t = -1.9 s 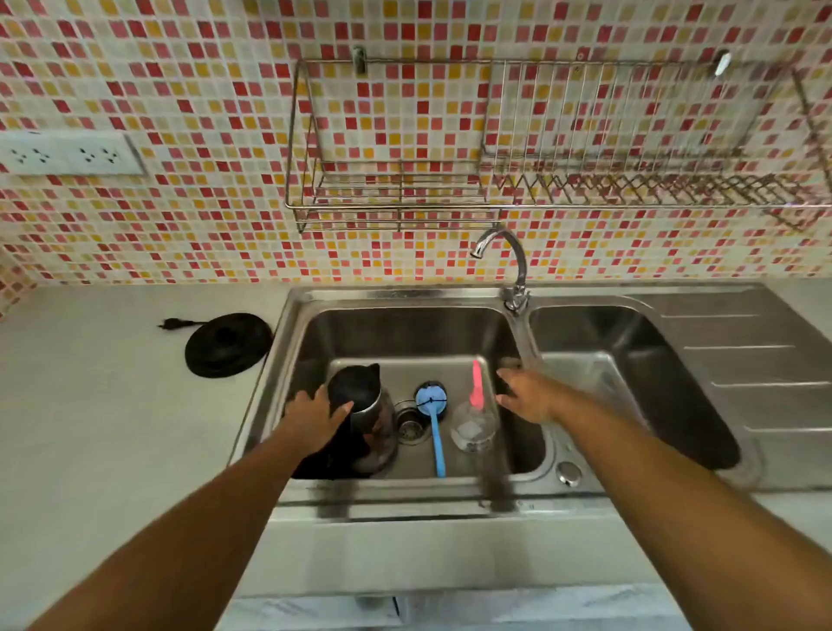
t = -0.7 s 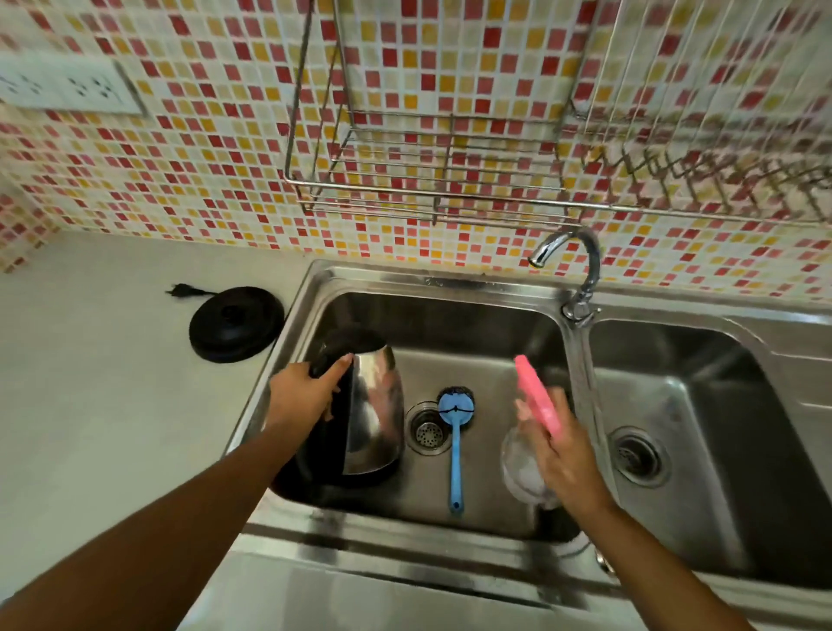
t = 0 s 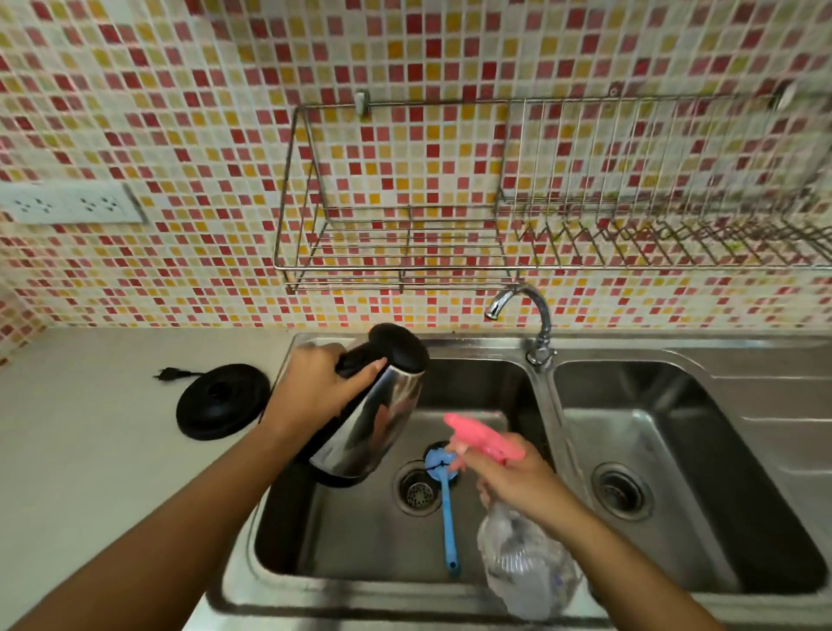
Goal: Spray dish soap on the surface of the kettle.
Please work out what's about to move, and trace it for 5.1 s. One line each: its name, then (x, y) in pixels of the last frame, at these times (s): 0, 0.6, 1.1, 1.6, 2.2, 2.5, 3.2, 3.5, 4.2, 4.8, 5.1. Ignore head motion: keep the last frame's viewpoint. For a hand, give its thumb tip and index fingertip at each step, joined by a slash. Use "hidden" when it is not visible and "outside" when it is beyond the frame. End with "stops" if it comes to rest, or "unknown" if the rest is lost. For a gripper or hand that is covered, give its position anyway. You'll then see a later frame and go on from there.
steel electric kettle with black lid and handle: (368, 406) (364, 418) (374, 424) (377, 420) (370, 412) (366, 407) (365, 405) (367, 407) (363, 398) (357, 382) (358, 389)
clear spray bottle with pink trigger: (517, 533) (518, 542) (516, 538) (512, 545) (523, 551) (539, 553) (523, 484) (538, 467) (547, 497) (545, 513) (521, 544)
left hand: (380, 358)/(344, 380) (353, 375)/(334, 347) (335, 389)/(331, 367) (337, 383)/(330, 361) (322, 374)/(315, 357) (310, 374)/(305, 355) (309, 371)/(305, 350) (307, 371)/(305, 345) (297, 361)/(299, 341) (292, 343)/(294, 327) (298, 350)/(298, 333)
right hand: (454, 446)/(443, 434) (444, 423)/(460, 468) (444, 417)/(445, 462) (422, 425)/(443, 471) (430, 431)/(440, 473) (443, 434)/(438, 455) (439, 365)/(428, 380) (439, 356)/(431, 363) (466, 379)/(451, 390) (445, 406)/(457, 447) (418, 456)/(430, 491)

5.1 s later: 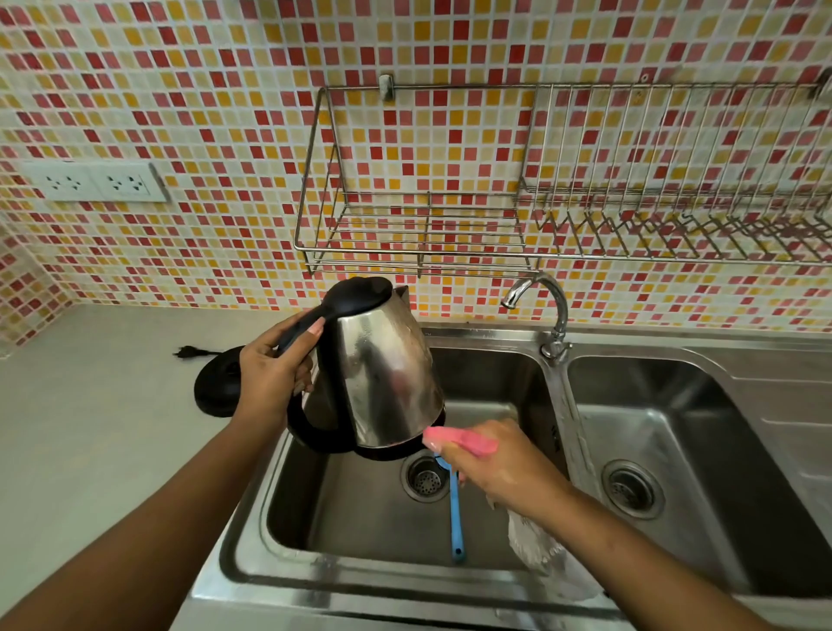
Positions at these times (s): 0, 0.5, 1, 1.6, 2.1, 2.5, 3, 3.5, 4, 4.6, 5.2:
steel electric kettle with black lid and handle: (374, 368) (375, 375) (378, 381) (380, 398) (390, 452) (395, 457) (389, 457) (400, 456) (385, 460) (389, 457) (393, 465)
clear spray bottle with pink trigger: (533, 527) (560, 499) (570, 482) (526, 470) (514, 512) (516, 534) (517, 538) (521, 532) (509, 520) (502, 509) (498, 517)
left hand: (317, 328)/(316, 312) (313, 334)/(314, 316) (318, 338)/(319, 317) (334, 353)/(341, 334) (381, 422)/(376, 406) (371, 466)/(377, 438) (361, 427)/(357, 424) (398, 427)/(369, 410) (316, 473)/(316, 465) (374, 433)/(376, 461) (400, 482)/(402, 480)
right hand: (432, 436)/(443, 472) (465, 388)/(456, 399) (453, 383)/(450, 403) (439, 361)/(439, 386) (450, 409)/(448, 426) (454, 427)/(450, 438) (453, 432)/(454, 456) (456, 432)/(456, 460) (446, 423)/(441, 443) (430, 429)/(428, 452) (402, 445)/(434, 475)

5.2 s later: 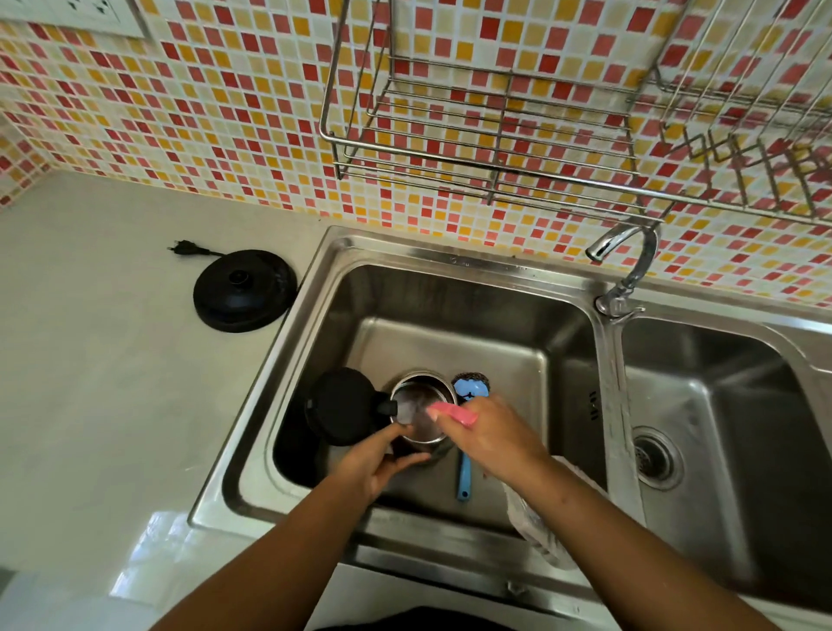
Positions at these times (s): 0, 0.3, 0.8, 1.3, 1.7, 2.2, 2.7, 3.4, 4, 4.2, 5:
clear spray bottle with pink trigger: (534, 507) (551, 507) (558, 505) (542, 509) (546, 511) (554, 487) (546, 475) (537, 458) (550, 477) (565, 499) (570, 506)
left hand: (418, 433)/(420, 429) (413, 439)/(419, 434) (417, 445)/(426, 438) (416, 446)/(421, 443) (409, 455)/(417, 446) (395, 462)/(403, 448) (397, 463)/(403, 439) (396, 461)/(403, 451) stops
right hand: (431, 405)/(465, 446) (430, 420)/(471, 455) (429, 421)/(469, 452) (435, 413)/(478, 452) (454, 395)/(448, 415) (465, 373)/(461, 395) (451, 366)/(453, 394) (448, 352)/(448, 369) (465, 368)/(460, 378) (478, 387)/(478, 407) (481, 392)/(480, 412)

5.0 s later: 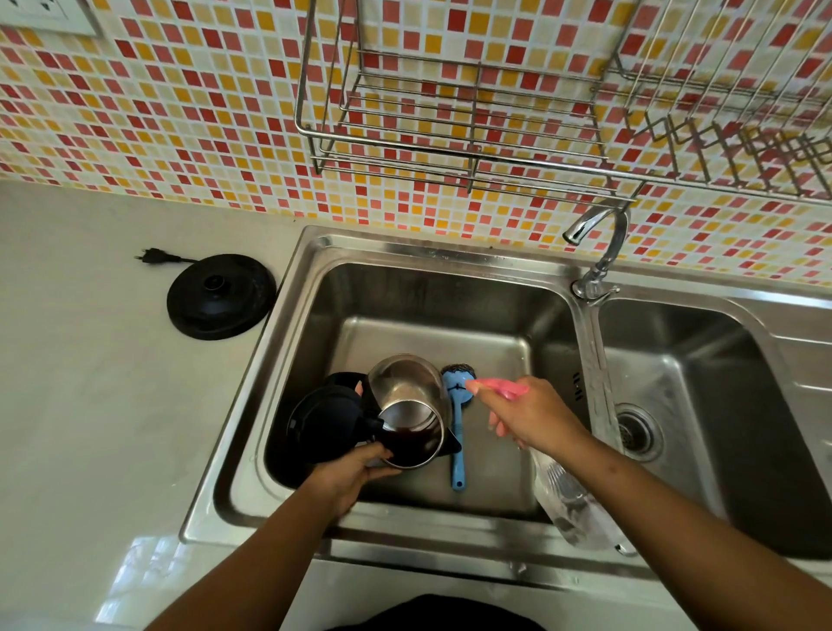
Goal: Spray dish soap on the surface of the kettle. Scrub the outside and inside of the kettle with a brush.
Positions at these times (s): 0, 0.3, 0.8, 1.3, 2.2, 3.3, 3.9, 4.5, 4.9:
steel electric kettle with black lid and handle: (403, 410) (401, 408) (403, 410) (403, 409) (407, 413) (397, 412) (396, 411) (383, 405) (388, 369)
clear spray bottle with pink trigger: (564, 481) (570, 487) (543, 445) (537, 446) (525, 419) (523, 422) (492, 458) stops
blue dish brush with scourer head: (458, 415) (458, 415) (458, 415) (458, 415) (458, 415) (458, 415) (458, 415) (453, 410) (447, 331)
left hand: (390, 455)/(395, 442) (388, 453)/(395, 443) (390, 452)/(398, 440) (390, 452)/(396, 437) (392, 459)/(394, 435) (370, 415)/(359, 408) (364, 413)/(352, 389) (368, 360)/(354, 373) (348, 290)/(332, 314)
right hand: (472, 379)/(471, 400) (477, 384)/(477, 400) (458, 352)/(460, 363) (451, 364)/(449, 366) (466, 336)/(461, 331) (511, 435)/(526, 399) (483, 406)/(475, 395) (451, 433)/(451, 439) (457, 375)/(456, 356)

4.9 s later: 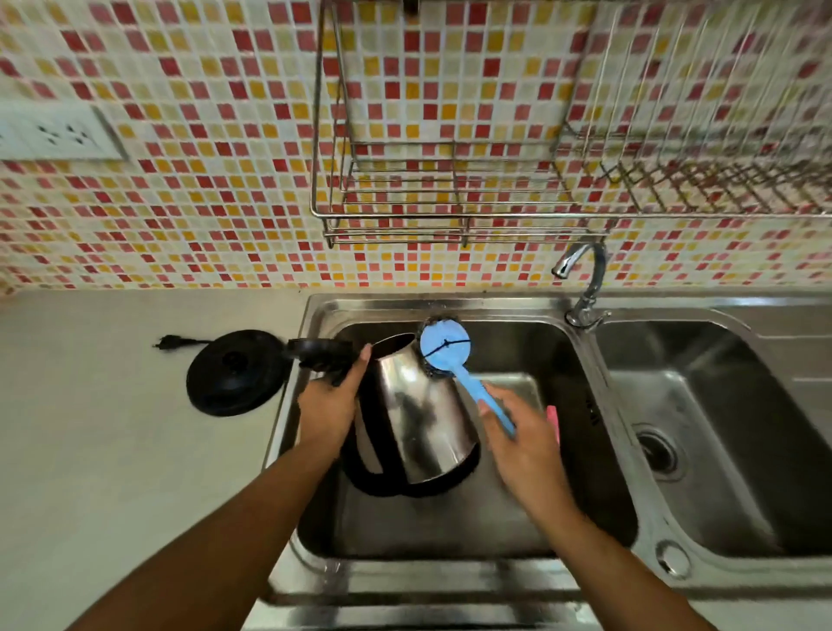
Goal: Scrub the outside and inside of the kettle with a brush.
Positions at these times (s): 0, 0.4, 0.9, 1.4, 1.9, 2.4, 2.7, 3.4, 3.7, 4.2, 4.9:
steel electric kettle with black lid and handle: (413, 416) (428, 386) (413, 369) (401, 358) (395, 356) (414, 373) (413, 381) (407, 382) (413, 391) (411, 378) (426, 433)
blue dish brush with scourer head: (463, 372) (466, 349) (438, 399) (473, 405) (470, 402) (481, 383) (497, 373) (468, 372) (469, 346) (487, 385) (508, 449)
left hand: (366, 346)/(354, 370) (378, 307)/(375, 346) (361, 302)/(362, 334) (347, 294)/(344, 324) (338, 293)/(350, 331) (343, 311)/(341, 354) (344, 321)/(341, 362) (339, 326)/(341, 357) (345, 328)/(349, 356) (337, 316)/(344, 349) (406, 398)/(390, 426)
right hand: (480, 412)/(475, 394) (488, 394)/(485, 361) (468, 448)/(461, 407) (498, 451)/(495, 407) (498, 459)/(490, 415) (524, 422)/(506, 407) (532, 401)/(515, 389) (505, 403)/(497, 386) (496, 381)/(489, 359) (518, 429)/(502, 413) (530, 462)/(518, 463)

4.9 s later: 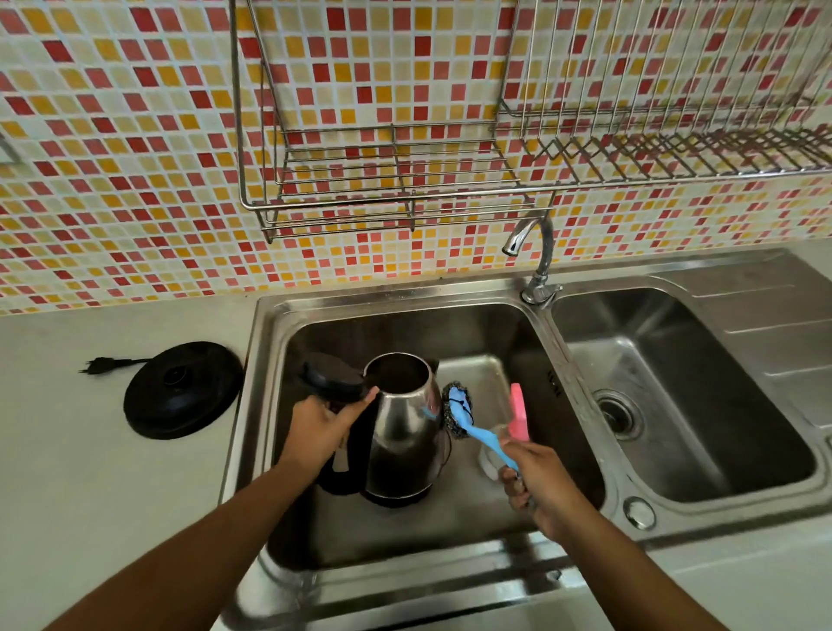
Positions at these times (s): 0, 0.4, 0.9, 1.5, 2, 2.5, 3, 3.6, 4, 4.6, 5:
steel electric kettle with black lid and handle: (394, 427) (397, 439) (395, 450) (391, 452) (396, 448) (396, 448) (395, 425) (376, 402) (378, 411) (379, 421) (376, 424)
blue dish brush with scourer head: (477, 432) (477, 444) (478, 450) (476, 450) (474, 454) (472, 459) (471, 431) (477, 397) (450, 410) (465, 384) (430, 387)
left hand: (369, 394)/(356, 425) (371, 430)/(359, 414) (371, 466)/(354, 457) (370, 460)/(328, 462) (411, 443)/(397, 451) (404, 455)/(396, 455) (376, 463)/(397, 462) (339, 460)/(367, 443) (332, 469)/(359, 438) (324, 468)/(346, 441) (320, 469)/(345, 442)
right hand: (500, 441)/(488, 444) (498, 455)/(487, 456) (498, 459)/(487, 460) (496, 460)/(485, 459) (490, 473)/(481, 467) (486, 476)/(477, 472) (499, 457)/(489, 450) (511, 419)/(504, 406) (496, 439)/(480, 422) (501, 395)/(486, 404) (479, 400)/(460, 398)

